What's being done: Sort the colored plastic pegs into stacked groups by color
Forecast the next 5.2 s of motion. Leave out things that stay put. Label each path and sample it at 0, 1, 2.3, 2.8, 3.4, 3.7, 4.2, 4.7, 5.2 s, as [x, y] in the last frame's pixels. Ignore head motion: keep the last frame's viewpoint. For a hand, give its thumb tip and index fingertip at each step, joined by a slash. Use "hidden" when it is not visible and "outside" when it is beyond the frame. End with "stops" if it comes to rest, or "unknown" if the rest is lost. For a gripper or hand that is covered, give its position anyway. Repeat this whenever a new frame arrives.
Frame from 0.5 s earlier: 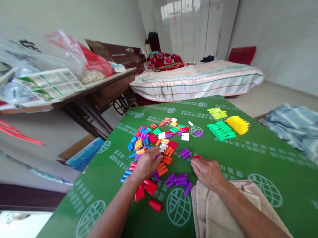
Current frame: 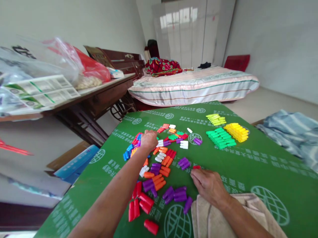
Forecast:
bunch of green pegs: [156, 136] [156, 135] [179, 177] [177, 184] [205, 154] [225, 135] stops
left hand: [159, 139]/[156, 135] [158, 137]/[157, 132] [179, 185]/[179, 170] [176, 190]/[172, 166] [168, 181]/[165, 168] [160, 174]/[158, 166] [160, 174]/[158, 166] [160, 175]/[160, 167] [160, 177]/[160, 168]
right hand: [195, 175]/[194, 180] [194, 171]/[193, 178] [186, 184]/[183, 181] [183, 192]/[178, 182] [210, 161]/[203, 150] [233, 139]/[226, 132] stops

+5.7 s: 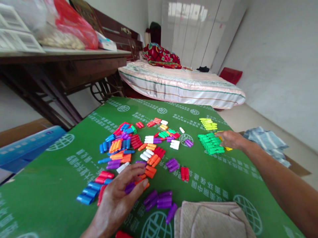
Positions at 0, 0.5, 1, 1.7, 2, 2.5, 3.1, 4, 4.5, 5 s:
small set of green pegs: [133, 129] [133, 129] [133, 129] [154, 144] [162, 150] [187, 141] [209, 132] [211, 135] [211, 136] hidden
left hand: [146, 182]/[146, 171] [144, 180]/[146, 173] [127, 148]/[130, 146] [145, 131]/[143, 126] [164, 153]/[162, 140] [163, 180]/[170, 163] [132, 190]/[135, 169] [117, 184]/[118, 167] [116, 185]/[120, 170] [119, 185]/[118, 174]
right hand: [222, 145]/[215, 137] [221, 145]/[215, 136] [179, 179]/[172, 176] [177, 186]/[172, 184] [171, 169]/[167, 159] [164, 177]/[165, 173] [209, 137]/[205, 131] [217, 136]/[210, 133] [214, 134]/[210, 133] [181, 139]/[180, 138]

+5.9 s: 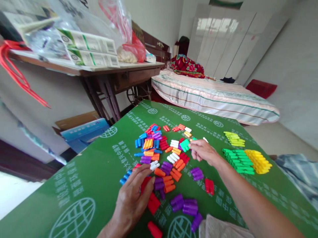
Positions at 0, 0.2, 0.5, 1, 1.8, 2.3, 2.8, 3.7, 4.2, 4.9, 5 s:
bunch of green pegs: [185, 145] [175, 165] [163, 185] [168, 190] [224, 162] [238, 153] [237, 153] [237, 152] hidden hidden hidden
left hand: [152, 181]/[154, 172] [157, 182]/[156, 172] [163, 188]/[161, 174] [167, 203]/[168, 181] [162, 191]/[163, 173] [157, 181]/[154, 168] [161, 183]/[156, 169] [160, 183]/[158, 172] [155, 180]/[153, 171] [153, 181]/[152, 174] [153, 181]/[152, 174]
right hand: [188, 146]/[189, 153] [180, 167]/[185, 177] [169, 194]/[165, 192] [172, 200]/[167, 186] [227, 169]/[221, 156] [239, 158]/[233, 149] [240, 160]/[232, 150] [239, 157]/[232, 147] [208, 146]/[205, 142] [194, 145]/[194, 144] [192, 144]/[192, 142]

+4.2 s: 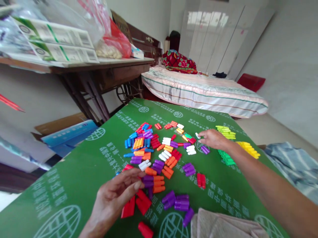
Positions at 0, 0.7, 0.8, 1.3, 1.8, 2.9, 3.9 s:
pair of green pegs: [188, 136] [187, 137] [184, 136] [151, 180] [165, 174] [216, 175] [219, 175]
set of red pegs: hidden hidden hidden [148, 196] [145, 185] [135, 169] [135, 168]
left hand: [141, 182]/[142, 173] [139, 183]/[140, 176] [140, 184]/[140, 176] [147, 192]/[149, 177] [148, 188]/[148, 175] [139, 174]/[131, 161] [139, 174]/[131, 161]
right hand: [200, 141]/[197, 138] [186, 142]/[186, 141] [184, 141]/[183, 139] [155, 185]/[152, 173] [162, 179]/[163, 172] [218, 182]/[215, 174] [216, 177]/[225, 182]

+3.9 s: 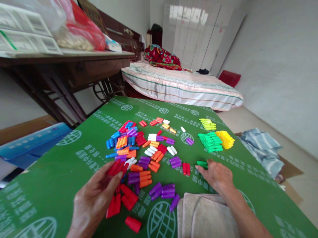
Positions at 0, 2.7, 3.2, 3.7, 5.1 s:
pair of green pegs: [202, 164] [216, 146] [217, 147] hidden hidden
set of red pegs: [118, 169] [118, 168] [118, 168] [113, 174] [117, 183]
left hand: [121, 174]/[113, 163] [122, 175]/[114, 164] [122, 174]/[113, 164] [121, 176]/[116, 164] [117, 178]/[116, 169]
right hand: [199, 166]/[207, 169] [211, 146]/[218, 147] [215, 147]/[221, 147] [186, 165]/[189, 161] [186, 167]/[188, 165]

